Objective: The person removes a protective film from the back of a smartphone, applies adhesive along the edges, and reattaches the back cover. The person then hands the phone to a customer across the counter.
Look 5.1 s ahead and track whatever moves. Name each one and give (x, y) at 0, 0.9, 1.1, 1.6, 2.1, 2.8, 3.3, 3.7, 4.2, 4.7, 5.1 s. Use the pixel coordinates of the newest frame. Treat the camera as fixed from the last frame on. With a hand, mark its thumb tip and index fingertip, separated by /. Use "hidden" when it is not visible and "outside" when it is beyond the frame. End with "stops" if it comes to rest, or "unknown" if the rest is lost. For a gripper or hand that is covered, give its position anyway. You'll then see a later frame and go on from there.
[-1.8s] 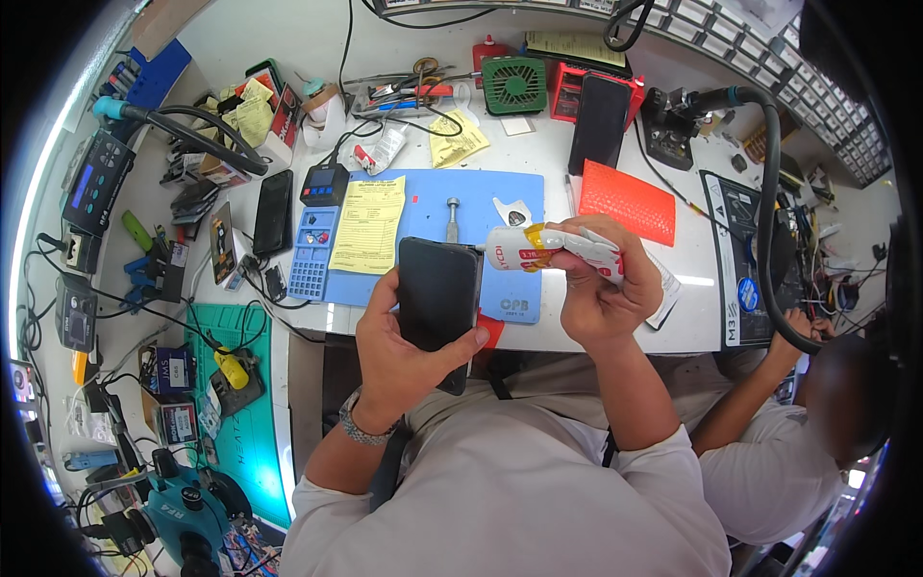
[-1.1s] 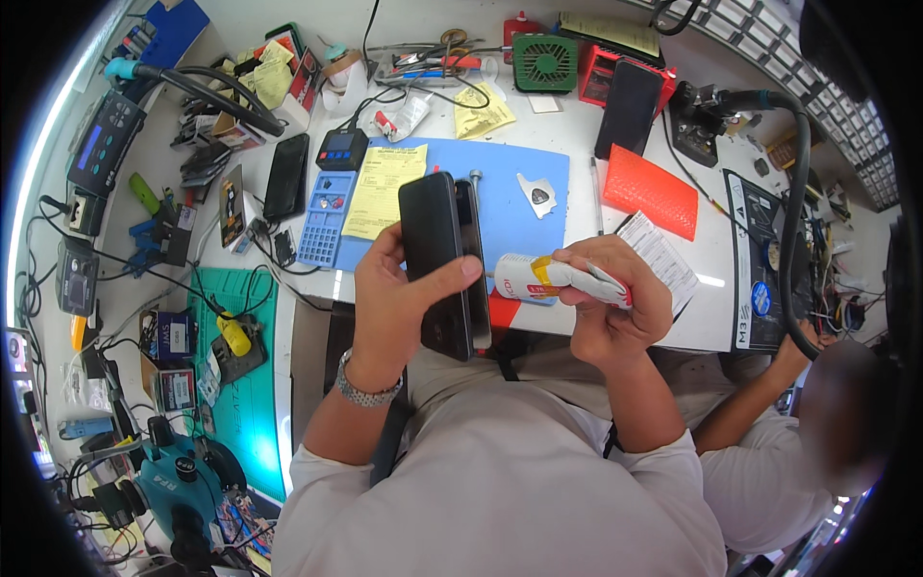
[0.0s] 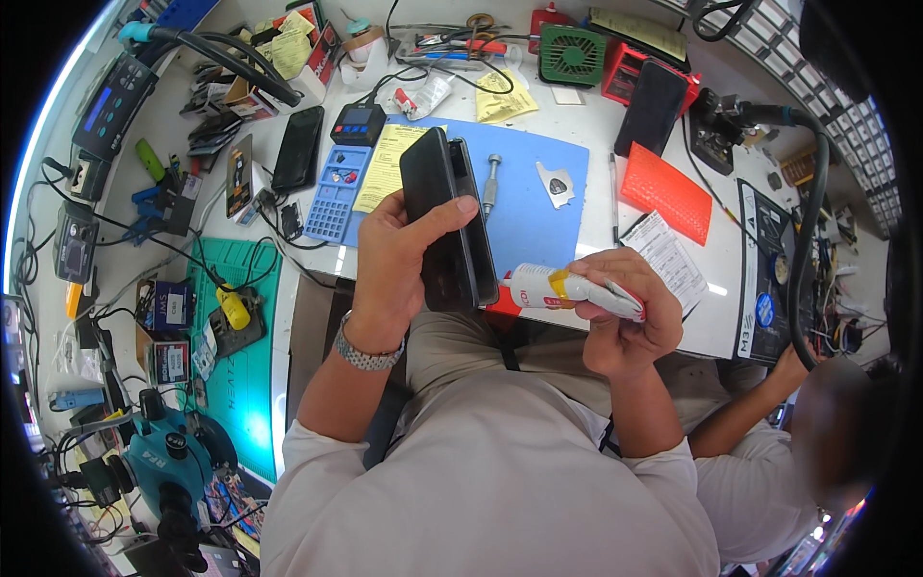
black smartphone with back cover: (448, 224) (460, 266) (490, 312) (465, 263) (475, 224) (488, 241) (491, 243) (481, 234) (479, 235) (472, 263) (474, 267)
white and red glue tube: (571, 290) (563, 201) (568, 207) (568, 207) (561, 199) (613, 211) (601, 222) (608, 236) (612, 240) (612, 227) (599, 224)
left hand: (468, 205)/(452, 187) (484, 316)/(413, 175) (487, 374)/(438, 185) (435, 240)/(466, 234) (490, 274)/(456, 181) (482, 276)/(478, 193) (485, 281)/(487, 197) (478, 274)/(477, 190) (480, 274)/(471, 189) (497, 276)/(454, 214) (508, 287)/(455, 215)
right hand: (574, 290)/(591, 276) (529, 302)/(547, 204) (499, 372)/(483, 247) (473, 336)/(437, 283) (548, 251)/(547, 198) (607, 206)/(620, 197) (591, 219)/(603, 208) (599, 230)/(612, 221) (603, 233)/(615, 223) (607, 226)/(623, 214) (593, 220)/(605, 209)

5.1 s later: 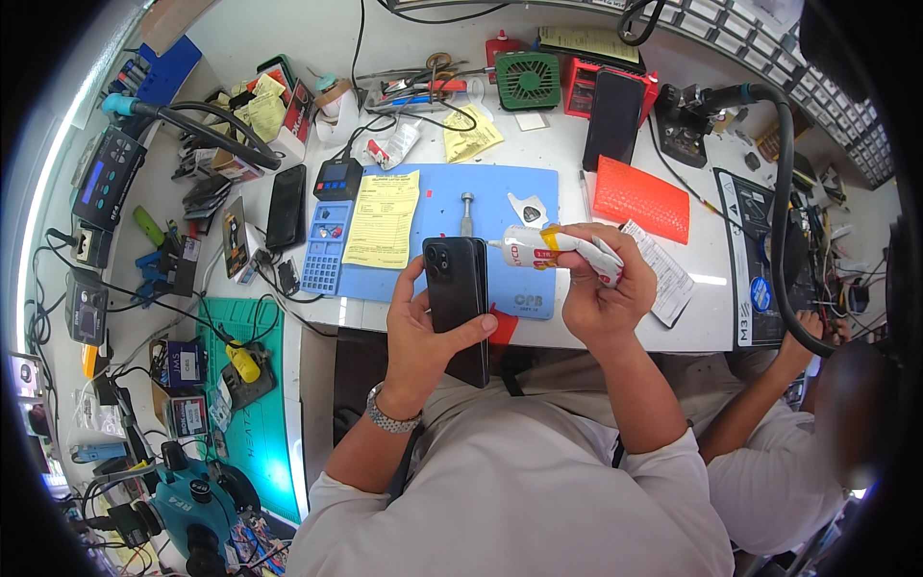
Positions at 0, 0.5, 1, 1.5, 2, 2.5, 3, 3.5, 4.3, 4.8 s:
black smartphone with back cover: (459, 304) (458, 298) (433, 276) (430, 272) (444, 283) (444, 306) (444, 304) (455, 311) (444, 311) (443, 304)
white and red glue tube: (561, 250) (550, 268) (538, 322) (538, 327) (541, 300) (554, 267) (561, 266) (558, 262) (563, 259) (543, 283)
left hand: (491, 319)/(436, 257) (482, 305)/(435, 256) (429, 249)/(420, 239) (432, 252)/(411, 236) (463, 281)/(417, 245) (484, 333)/(413, 257) (487, 345)/(420, 259) (488, 353)/(439, 266) (477, 344)/(417, 261) (467, 318)/(419, 258)
right hand: (559, 245)/(568, 232) (560, 269)/(559, 248) (544, 320)/(546, 304) (544, 324)/(546, 310) (548, 297)/(549, 282) (564, 269)/(565, 249) (561, 268)/(571, 250) (561, 261)/(566, 242) (562, 259)/(571, 242) (544, 282)/(549, 264)

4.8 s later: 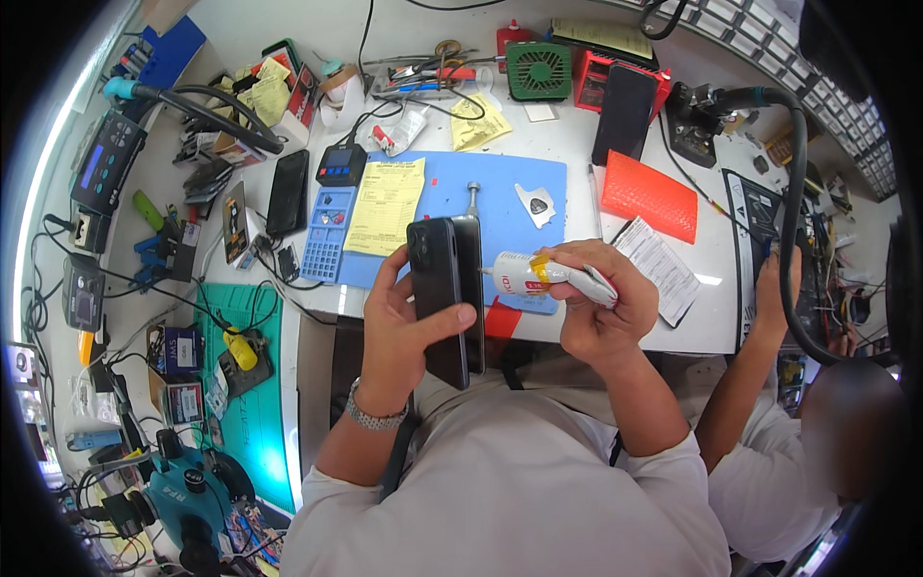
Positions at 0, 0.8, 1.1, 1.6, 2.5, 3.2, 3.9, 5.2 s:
black smartphone with back cover: (446, 294) (426, 267) (427, 264) (431, 268) (432, 300) (466, 259) (465, 248) (449, 281)
white and red glue tube: (551, 277) (534, 322) (539, 316) (548, 311) (535, 229) (524, 221) stops
left hand: (471, 310)/(423, 247) (416, 239)/(418, 230) (417, 238)/(416, 229) (432, 249)/(418, 232) (399, 270)/(454, 266) (453, 296)/(408, 251) (480, 291)/(452, 209) (474, 349)/(434, 235)
right hand: (551, 276)/(558, 257) (535, 320)/(543, 305) (540, 314)/(547, 300) (553, 307)/(555, 292) (537, 259)/(526, 202) (484, 306)/(459, 195) (488, 296)/(451, 189) (471, 338)/(466, 245)

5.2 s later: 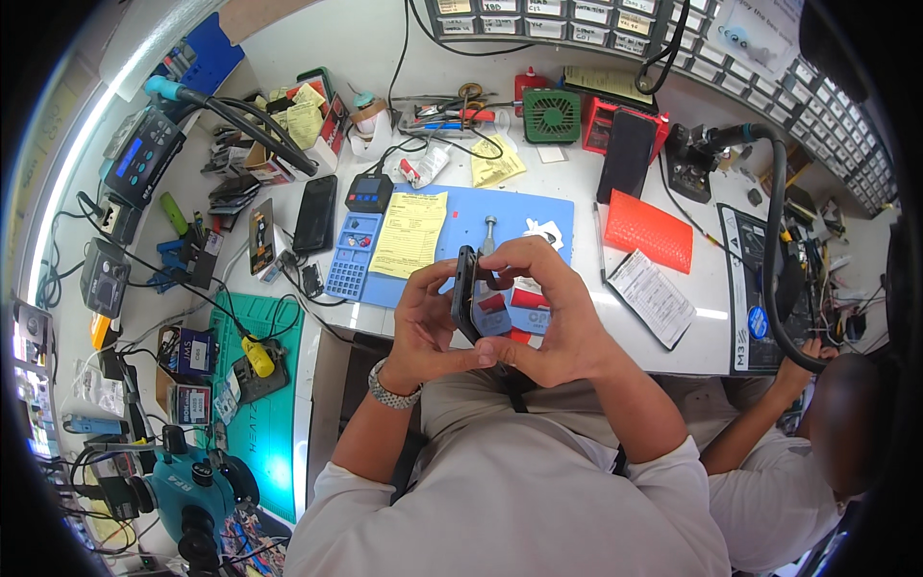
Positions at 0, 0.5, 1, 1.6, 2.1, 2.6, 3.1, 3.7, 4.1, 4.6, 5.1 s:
black smartphone with back cover: (470, 299) (477, 303) (489, 298) (521, 318) (542, 280) (683, 305) (826, 441) hidden hidden hidden hidden
left hand: (489, 362)/(458, 259) (486, 364)/(458, 264) (493, 360)/(480, 279) (497, 301)/(508, 287) (522, 266)/(530, 261) (650, 246)/(642, 277) (840, 422)/(821, 371) unknown
right hand: (488, 348)/(489, 266) (488, 351)/(481, 269) (493, 325)/(492, 269) (538, 307)/(543, 289) (555, 299)/(562, 270) (697, 340)/(732, 296) (819, 478)/(839, 455) unknown

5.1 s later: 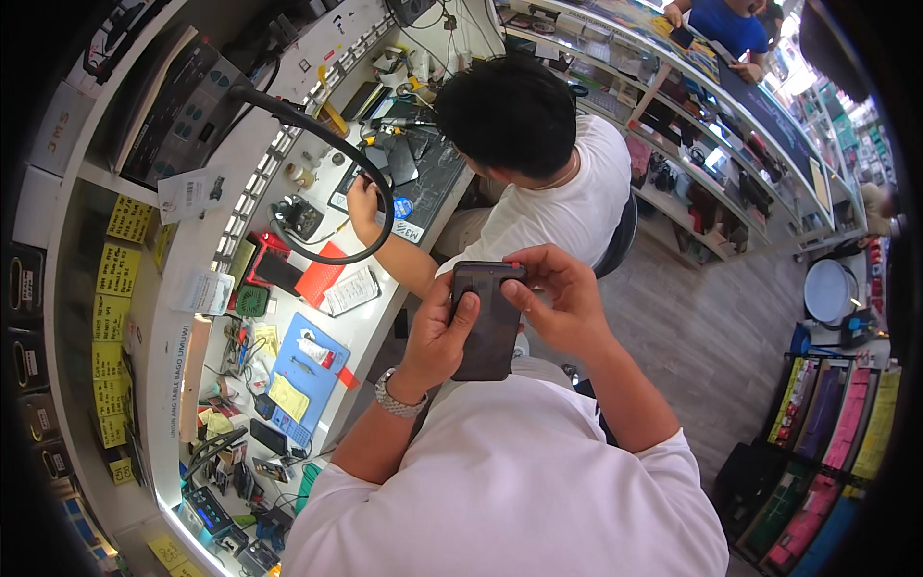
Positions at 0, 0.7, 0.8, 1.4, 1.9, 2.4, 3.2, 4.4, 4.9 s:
black smartphone with back cover: (486, 320) (499, 350) (498, 352) (491, 332) (496, 331) (491, 329) (674, 284) (727, 129) (680, 144)
left hand: (473, 300)/(485, 276) (500, 335)/(506, 309) (501, 334)/(504, 310) (476, 353)/(478, 324) (465, 355)/(482, 328) (478, 340)/(481, 316) (684, 287)/(678, 270) (720, 141)/(715, 135) (684, 140)/(672, 144)
right hand: (502, 288)/(504, 262) (499, 302)/(507, 303) (494, 309)/(502, 301) (528, 330)/(527, 308) (521, 329)/(521, 323) (515, 327)/(515, 319) (687, 296)/(689, 290) (736, 124)/(726, 105) (619, 124)/(610, 136)

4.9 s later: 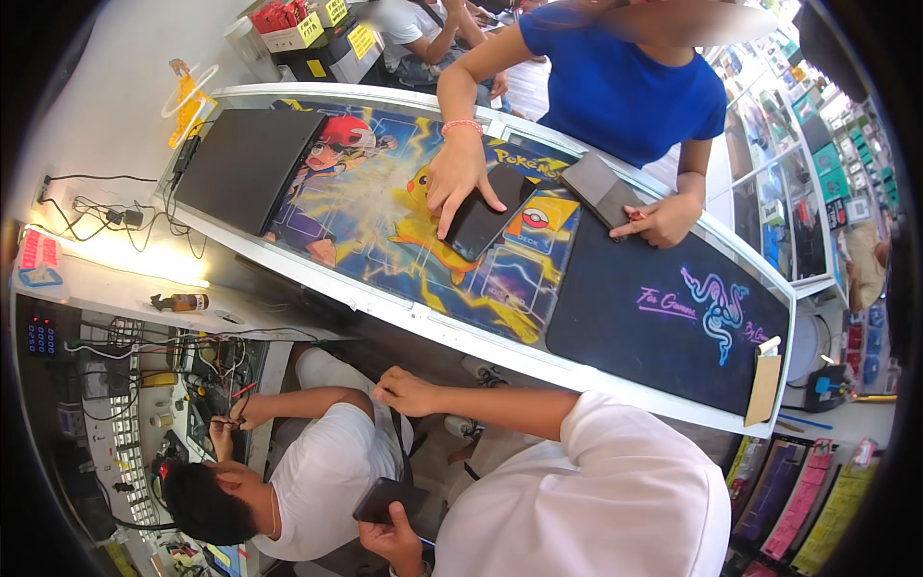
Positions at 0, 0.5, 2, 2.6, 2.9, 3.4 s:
black smartphone with back cover: (391, 503) (410, 509) (378, 462) (383, 454) (381, 455) (381, 468)
left hand: (394, 504)/(384, 499) (417, 501)/(417, 519) (389, 459)/(374, 454) (396, 446)/(377, 440) (395, 445)/(379, 441) (392, 461)/(377, 458)
right hand: (374, 395)/(378, 394) (399, 366)/(406, 359) (443, 382)/(434, 369) (443, 379)/(433, 367) stops

